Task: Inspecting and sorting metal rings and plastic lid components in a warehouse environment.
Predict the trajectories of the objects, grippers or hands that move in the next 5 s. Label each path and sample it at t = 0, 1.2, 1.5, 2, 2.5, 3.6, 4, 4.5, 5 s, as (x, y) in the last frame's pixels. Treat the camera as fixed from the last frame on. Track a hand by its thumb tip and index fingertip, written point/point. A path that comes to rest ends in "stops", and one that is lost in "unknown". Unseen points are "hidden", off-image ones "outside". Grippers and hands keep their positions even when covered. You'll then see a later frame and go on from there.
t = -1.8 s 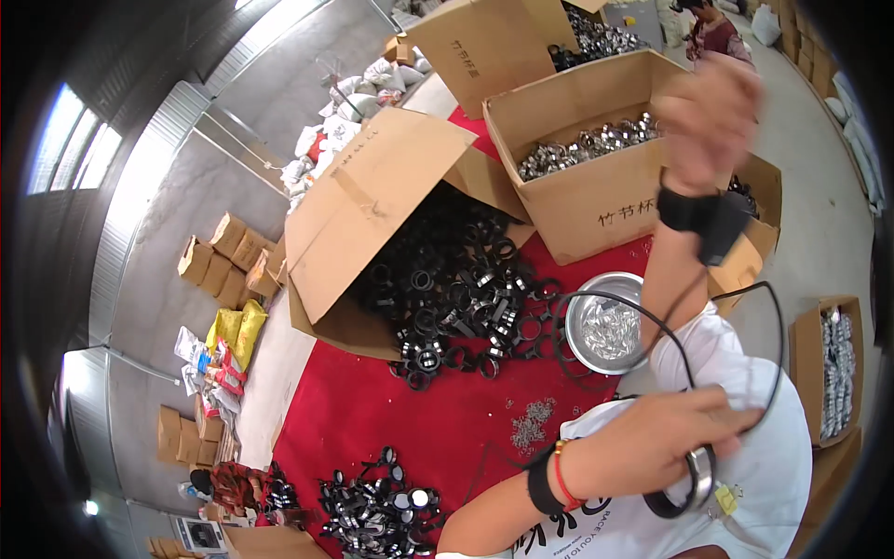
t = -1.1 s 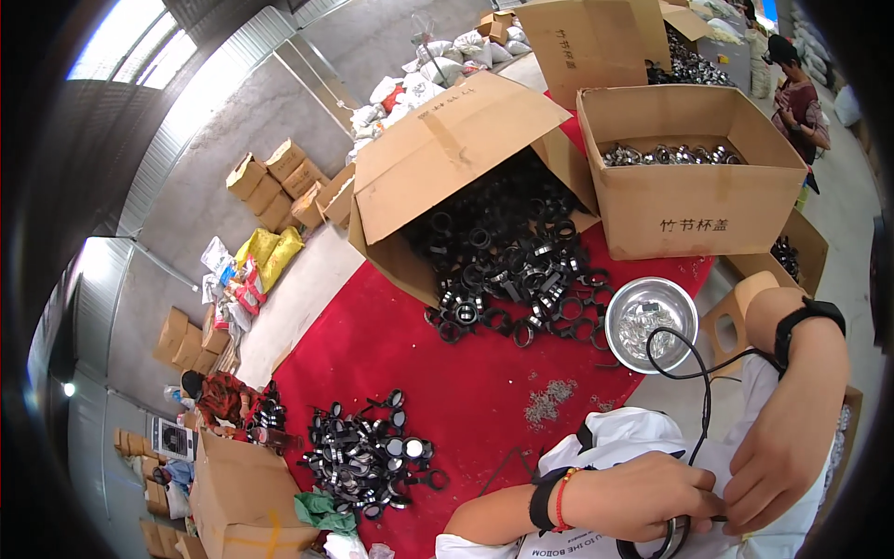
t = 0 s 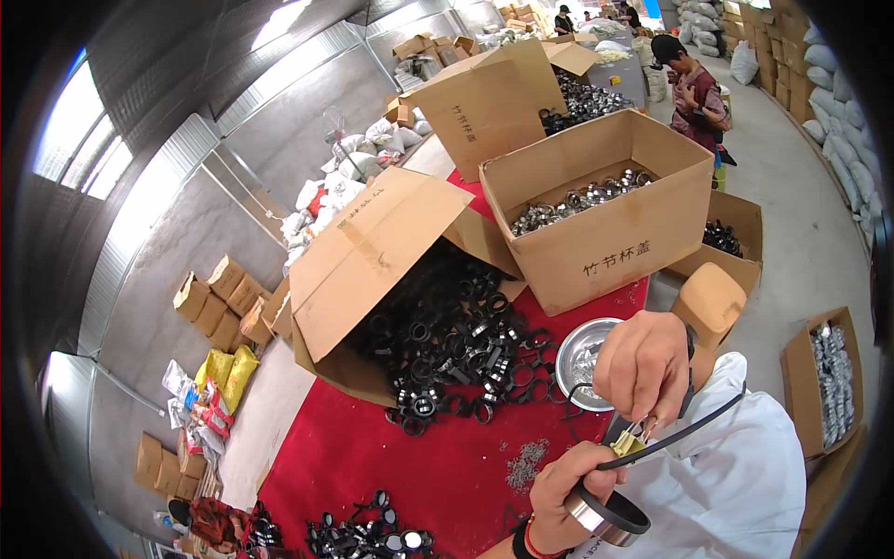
steel-banded lid ring: (608, 514) (579, 498) (576, 511) (605, 525) (619, 513) (611, 376) (609, 392) (601, 438) (630, 503)
yellow binder clip: (629, 443) (634, 434) (694, 456) (664, 519) (695, 527) (676, 388) (725, 382) (729, 379) (738, 398)
left hand: (617, 471)/(621, 457) (597, 453)/(613, 443) (622, 495)/(620, 448) (639, 509)/(635, 493) (643, 478)/(643, 467) (621, 344)/(611, 333) (624, 354)/(628, 347) (636, 389)/(635, 368) (625, 484)/(647, 458)
right hand: (649, 439)/(644, 417) (630, 428)/(596, 421) (683, 424)/(654, 418) (665, 457)/(657, 442) (695, 463)/(692, 455) (488, 247)/(478, 255) (630, 326)/(606, 333) (648, 369)/(624, 367) (643, 382)/(628, 384)

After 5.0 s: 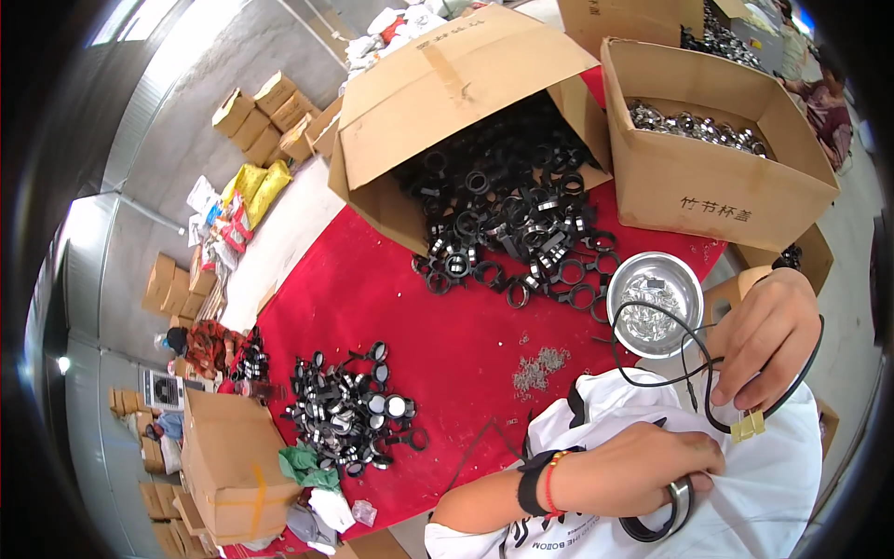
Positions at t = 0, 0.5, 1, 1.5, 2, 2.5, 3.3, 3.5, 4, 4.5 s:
steel-banded lid ring: (661, 511) (649, 499) (650, 493) (664, 479) (483, 412) (519, 422) (515, 410) (508, 401) (512, 353) (528, 397)
yellow binder clip: (747, 425) (689, 445) (674, 477) (732, 419) stops
black and steel lid ring with strap: hidden hidden hidden hidden hidden hidden hidden (510, 257) (469, 271) (488, 300)
black and steel lid ring with strap: hidden hidden hidden hidden hidden hidden (540, 237) (549, 219) (535, 229) (537, 300)
left hand: (664, 486)/(700, 474) (684, 463)/(687, 449) (682, 450)/(684, 455) (663, 443)/(683, 429) (472, 408)/(477, 395) (503, 420)/(512, 413) (502, 407)/(507, 397) (500, 403)/(504, 389) (504, 323)/(477, 304) (526, 360)/(517, 354)
right hand: (757, 404)/(746, 398) (752, 418)/(738, 408) (743, 468)/(752, 456) (767, 405)/(740, 376) (597, 216)/(597, 218) (546, 234)/(555, 200) (550, 235)/(550, 219) (558, 214)/(556, 204) (539, 230)/(521, 217) (532, 319)/(516, 324)

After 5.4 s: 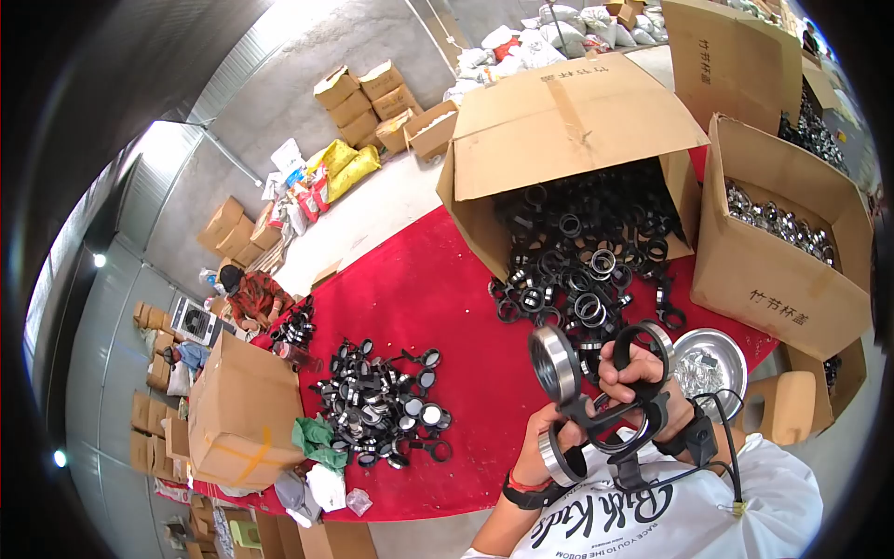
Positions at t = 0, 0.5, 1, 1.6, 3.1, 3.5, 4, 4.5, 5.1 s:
steel-banded lid ring: (560, 454) (551, 448) (555, 454) (530, 454) (575, 461) (605, 455) (585, 467) (591, 451) (596, 443)
black and steel lid ring with strap: (555, 365) (572, 407) (586, 412) (551, 388) (563, 407) (596, 420) (583, 428) (593, 408) (592, 403)
black and steel lid ring with strap: (643, 356) (628, 348) (626, 358) (638, 386) hidden hidden hidden hidden hidden
left hand: (566, 426)/(590, 403) (567, 403)/(583, 397) (570, 408)/(588, 400) (543, 406)/(559, 396) (568, 435)/(552, 445) (599, 445)/(588, 448) (585, 457)/(570, 450) (590, 439)/(577, 429) (592, 436)/(580, 419)
right hand: (630, 375)/(610, 353) (622, 368)/(602, 352) (618, 377)/(599, 363) (634, 349)/(624, 353) (579, 393)/(575, 385) (597, 418)/(592, 408) (586, 429)/(589, 423) (596, 412)/(598, 411) (597, 392)/(599, 408)

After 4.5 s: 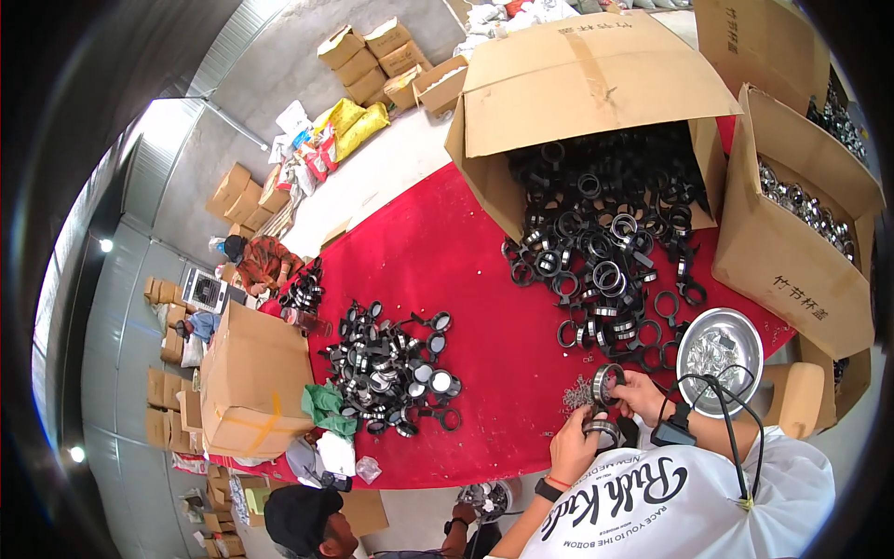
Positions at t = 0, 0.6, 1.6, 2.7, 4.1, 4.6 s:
steel-banded lid ring: (602, 433) (607, 424) (587, 366) (598, 338) (595, 350) (598, 346)
black and steel lid ring with strap: (606, 386) (606, 374) (582, 333) (593, 307) (585, 322) (598, 320)
left hand: (602, 421)/(590, 409) (604, 417)/(593, 397) (591, 351)/(588, 356) (597, 330)/(592, 328) (591, 346)/(589, 344) (598, 343)/(593, 335)
right hand: (610, 392)/(611, 391) (612, 371)/(613, 387) (593, 213)/(597, 208) (609, 212)/(610, 190) (544, 248)/(538, 238) (574, 259)/(564, 244)

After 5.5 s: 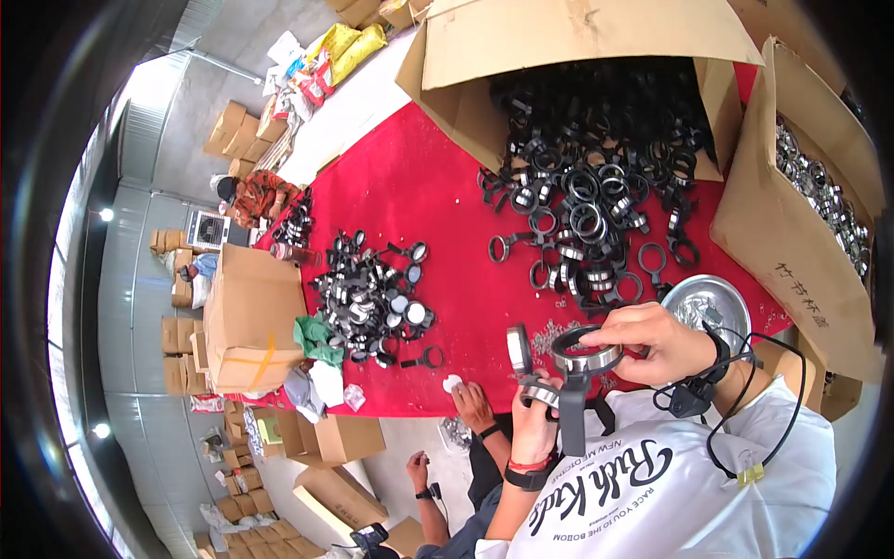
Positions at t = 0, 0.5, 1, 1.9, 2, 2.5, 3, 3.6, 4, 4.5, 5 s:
steel-banded lid ring: (542, 395) (601, 477) (720, 512) (761, 550) (751, 535) (682, 542) (628, 527) (660, 520) (693, 463) (570, 410) (449, 344)
black and steel lid ring with strap: (520, 349) (586, 406) (727, 451) (749, 536) (755, 504) (687, 506) (628, 527) (660, 520) (693, 463) (570, 410) (449, 344)
black and steel lid ring with strap: (587, 351) (644, 432) (737, 462) (767, 497) (759, 482) (699, 493) (697, 436) (682, 446) (697, 402) (724, 329) (715, 323)
left hand: (548, 388)/(548, 376) (619, 440)/(603, 415) (710, 467)/(705, 445) (742, 508)/(728, 499) (735, 495)/(724, 486) (673, 505)/(668, 491) (627, 509)/(623, 483) (677, 503)/(648, 473) (695, 452)/(676, 439) (547, 403)/(555, 396) (461, 373)/(470, 373)
right hand: (624, 364)/(592, 345) (652, 454)/(645, 427) (749, 458)/(742, 461) (785, 493)/(785, 465) (771, 481)/(767, 452) (705, 507)/(695, 491) (702, 452)/(710, 451) (696, 464)/(702, 455) (713, 423)/(718, 411) (737, 339)/(741, 334) (732, 334)/(733, 335)

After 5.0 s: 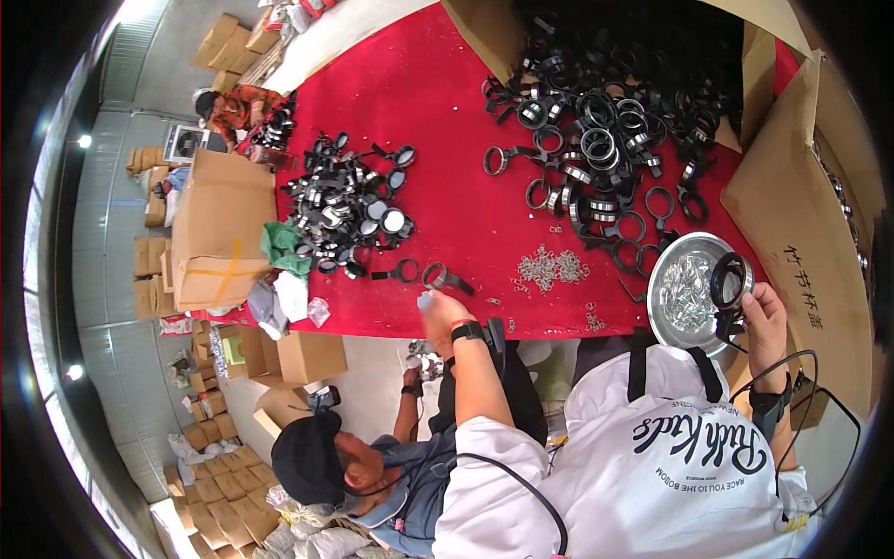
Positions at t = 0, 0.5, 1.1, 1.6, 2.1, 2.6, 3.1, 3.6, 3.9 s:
black and steel lid ring with strap: (731, 281) (736, 292) (754, 306) (746, 302) (725, 299) (732, 307) (712, 276) hidden hidden
pile of small metal springs: (550, 267) (550, 267) (552, 262) (550, 263) (548, 260) (549, 243) (536, 255) stops
left hand: (439, 290)/(448, 291) (573, 312)/(536, 306) (571, 270)/(532, 264) (535, 287)/(501, 290) (576, 271)/(538, 264) (561, 252)/(526, 238) (627, 310)/(619, 303) (625, 286)/(617, 279) (599, 223)/(598, 201)
right hand: (746, 297)/(746, 299) (751, 308)/(749, 310) (767, 320)/(765, 321) (761, 315)/(759, 317) (738, 315)/(737, 318) (743, 323)/(741, 327) (722, 255)/(719, 257) (707, 255)/(713, 232) (733, 280)/(735, 269)

